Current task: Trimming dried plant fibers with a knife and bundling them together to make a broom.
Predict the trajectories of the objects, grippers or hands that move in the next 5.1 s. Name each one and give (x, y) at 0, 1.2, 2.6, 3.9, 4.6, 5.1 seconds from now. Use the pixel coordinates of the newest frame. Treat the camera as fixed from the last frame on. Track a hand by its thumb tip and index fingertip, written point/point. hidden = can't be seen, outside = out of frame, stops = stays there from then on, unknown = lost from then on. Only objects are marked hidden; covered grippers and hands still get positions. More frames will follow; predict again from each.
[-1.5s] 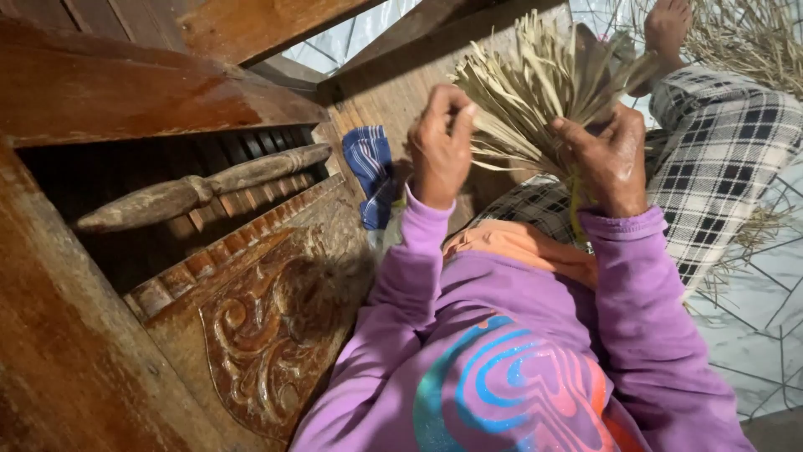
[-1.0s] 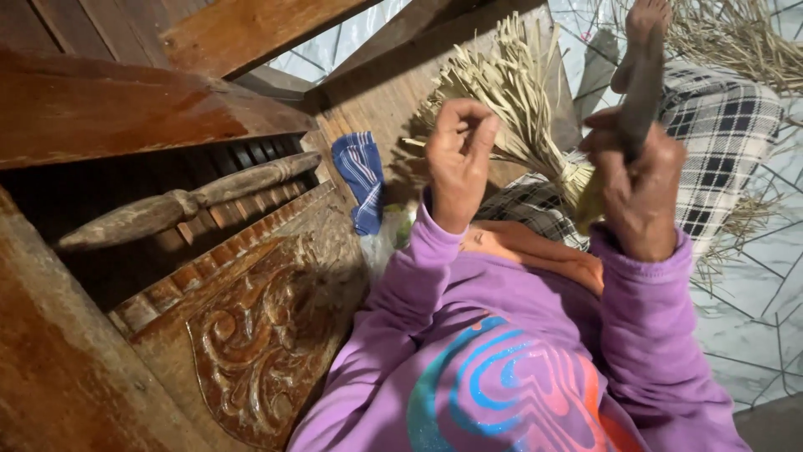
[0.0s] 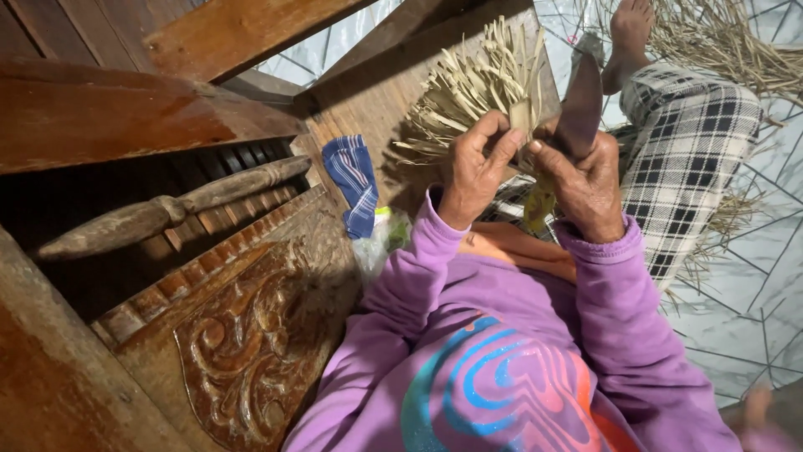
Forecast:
bundle of dried plant fibers: (492, 103) (483, 107) (476, 105) (473, 106) (476, 101) (479, 101)
knife: (578, 123) (567, 118) (551, 102) (554, 105) (559, 122) (560, 125)
left hand: (520, 132)/(516, 141) (515, 137)/(526, 138) (510, 141)/(517, 144) (518, 145)/(518, 164) (502, 127)/(500, 143) (494, 124)/(498, 139)
right hand: (529, 150)/(535, 153) (530, 138)/(530, 140) (527, 117)/(526, 119) (520, 107)/(526, 110) (504, 158)/(512, 153) (512, 154)/(522, 152)

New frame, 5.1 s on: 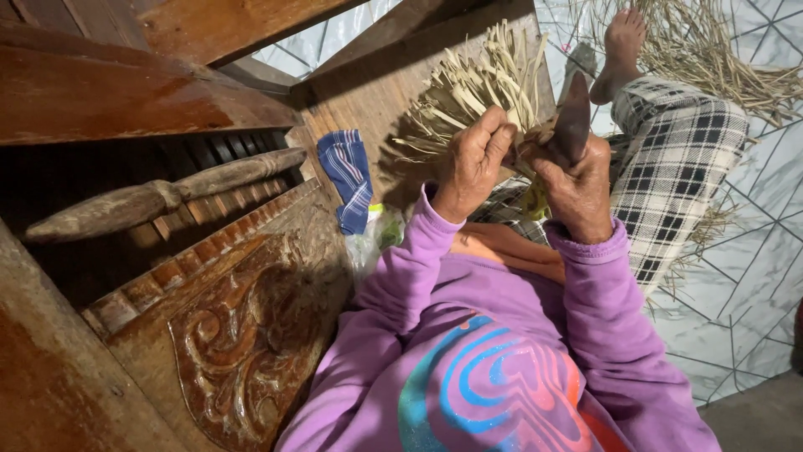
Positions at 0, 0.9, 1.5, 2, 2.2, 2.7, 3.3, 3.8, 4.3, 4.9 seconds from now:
knife: (571, 131) (621, 90) (582, 106) (602, 113) (601, 117) (595, 196) (539, 104) (541, 111) (544, 105) (579, 107)
left hand: (507, 125)/(509, 140) (542, 182)/(538, 192) (460, 113)/(468, 117) (438, 102)/(426, 89) (437, 113)/(438, 94) (437, 117)/(428, 68) (437, 132)/(428, 88) (443, 125)/(439, 87) (465, 132)/(470, 96) (493, 115)/(464, 82)
right hand: (520, 157)/(531, 155) (569, 105)/(571, 111) (530, 144)/(524, 140) (541, 139)/(543, 130) (545, 141)/(547, 141) (560, 201)/(544, 167) (516, 131)/(510, 95) (509, 140)/(501, 117) (503, 136)/(512, 123) (521, 137)/(527, 126)

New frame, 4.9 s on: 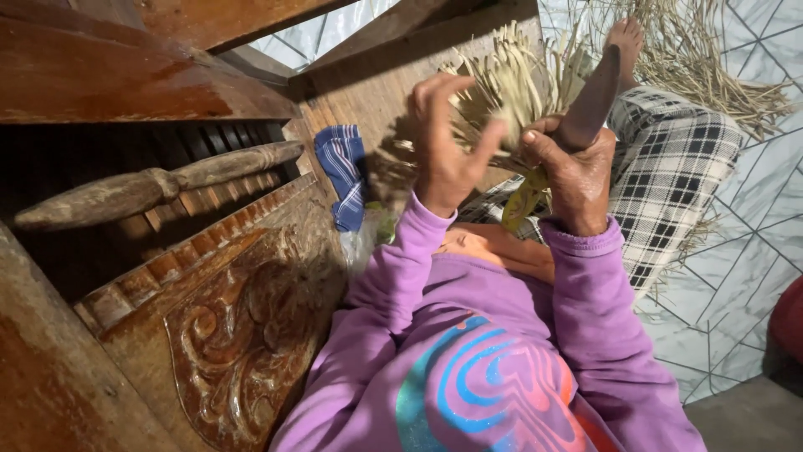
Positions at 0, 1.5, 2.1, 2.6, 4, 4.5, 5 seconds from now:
bundle of dried plant fibers: (512, 100) (504, 106) (501, 97) (486, 95) (504, 109) (503, 109) (503, 102)
knife: (586, 113) (569, 115) (554, 138) (555, 133) (618, 108) (615, 111) (511, 145)
left hand: (501, 116)/(473, 83) (467, 102)/(470, 104) (496, 117)/(491, 93) (500, 118)/(502, 112) (454, 103)/(448, 91) (459, 122)/(452, 123) (463, 124)/(470, 115)
right hand: (527, 140)/(534, 130) (519, 140)/(521, 138) (491, 165)/(500, 154) (508, 168)/(534, 99) (561, 132)/(568, 135) (558, 137)/(564, 130) (492, 177)/(474, 157)

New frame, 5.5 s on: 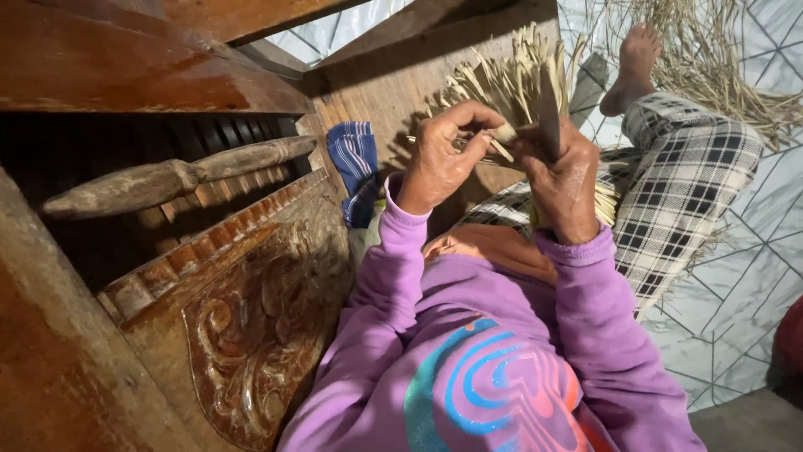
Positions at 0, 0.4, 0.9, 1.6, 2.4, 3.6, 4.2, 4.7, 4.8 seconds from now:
bundle of dried plant fibers: (514, 100) (519, 109) (512, 105) (508, 100) (521, 106) (518, 119) (520, 108) stops
knife: (550, 126) (577, 119) (580, 123) (553, 125) (561, 133) (562, 191) (563, 132) (570, 137) (567, 144)
left hand: (493, 131)/(505, 118) (482, 120)/(486, 97) (518, 136)/(514, 125) (506, 129)/(508, 124) (515, 141)/(509, 141) (484, 108)/(485, 112) (515, 140)/(507, 134) (521, 139)/(521, 139) (506, 128)/(511, 128)
right hand: (512, 151)/(514, 141) (523, 144)/(529, 142) (523, 146)/(530, 145) (510, 159)/(515, 160) (511, 152)/(522, 143) (527, 213)/(528, 203) (516, 155)/(528, 147) (521, 157)/(524, 158) (526, 167)/(529, 165)

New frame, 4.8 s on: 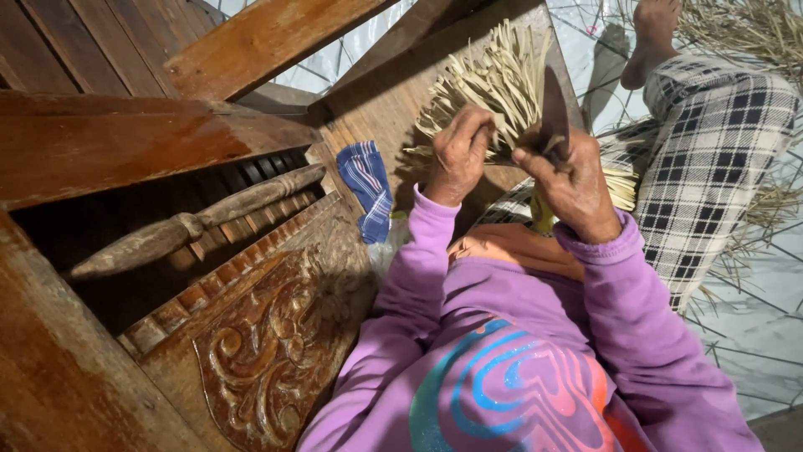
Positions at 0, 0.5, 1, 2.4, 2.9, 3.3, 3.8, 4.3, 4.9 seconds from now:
bundle of dried plant fibers: (502, 100) (506, 110) (481, 110) (529, 105) (536, 104) (537, 101) (524, 103) (522, 105) (515, 103)
knife: (553, 126) (593, 129) (553, 76) (616, 85) (622, 83) (620, 85) (614, 96) (625, 78) (627, 81)
left hand: (490, 120)/(495, 119) (468, 106)/(464, 107) (547, 145)/(545, 137) (464, 124)/(459, 100) (461, 123)/(471, 118) (451, 110)/(464, 109) (517, 119)/(488, 100) (501, 124)/(497, 130) (494, 121)/(492, 124)
right hand: (516, 156)/(518, 154) (540, 156)/(547, 146) (568, 112)/(529, 86) (565, 122)/(589, 92) (566, 121)/(583, 93) (560, 122)/(567, 110) (553, 132)/(562, 122) (557, 111)/(574, 88) (544, 124)/(564, 102)

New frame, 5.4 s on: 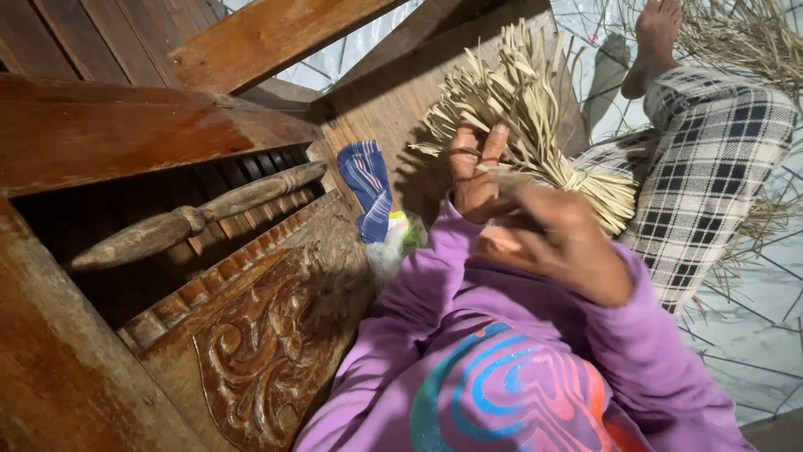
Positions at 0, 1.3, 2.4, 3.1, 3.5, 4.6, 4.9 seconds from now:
bundle of dried plant fibers: (521, 116) (507, 100) (524, 105) (532, 93) (526, 84) (542, 89) (553, 85)
knife: (521, 203) (568, 85) (582, 70) (597, 72) (592, 120) (632, 159) (590, 135)
left hand: (504, 172)/(470, 129) (514, 131)/(501, 133) (536, 119)/(518, 117) (541, 114)/(532, 105) (513, 104)/(503, 96) (524, 100)/(519, 88) (533, 98)/(515, 98)
right hand: (499, 227)/(495, 212) (522, 129)/(534, 121) (552, 115)/(556, 120) (568, 125)/(567, 123) (558, 155)/(572, 159) (614, 197)/(619, 221) (587, 165)/(579, 175)

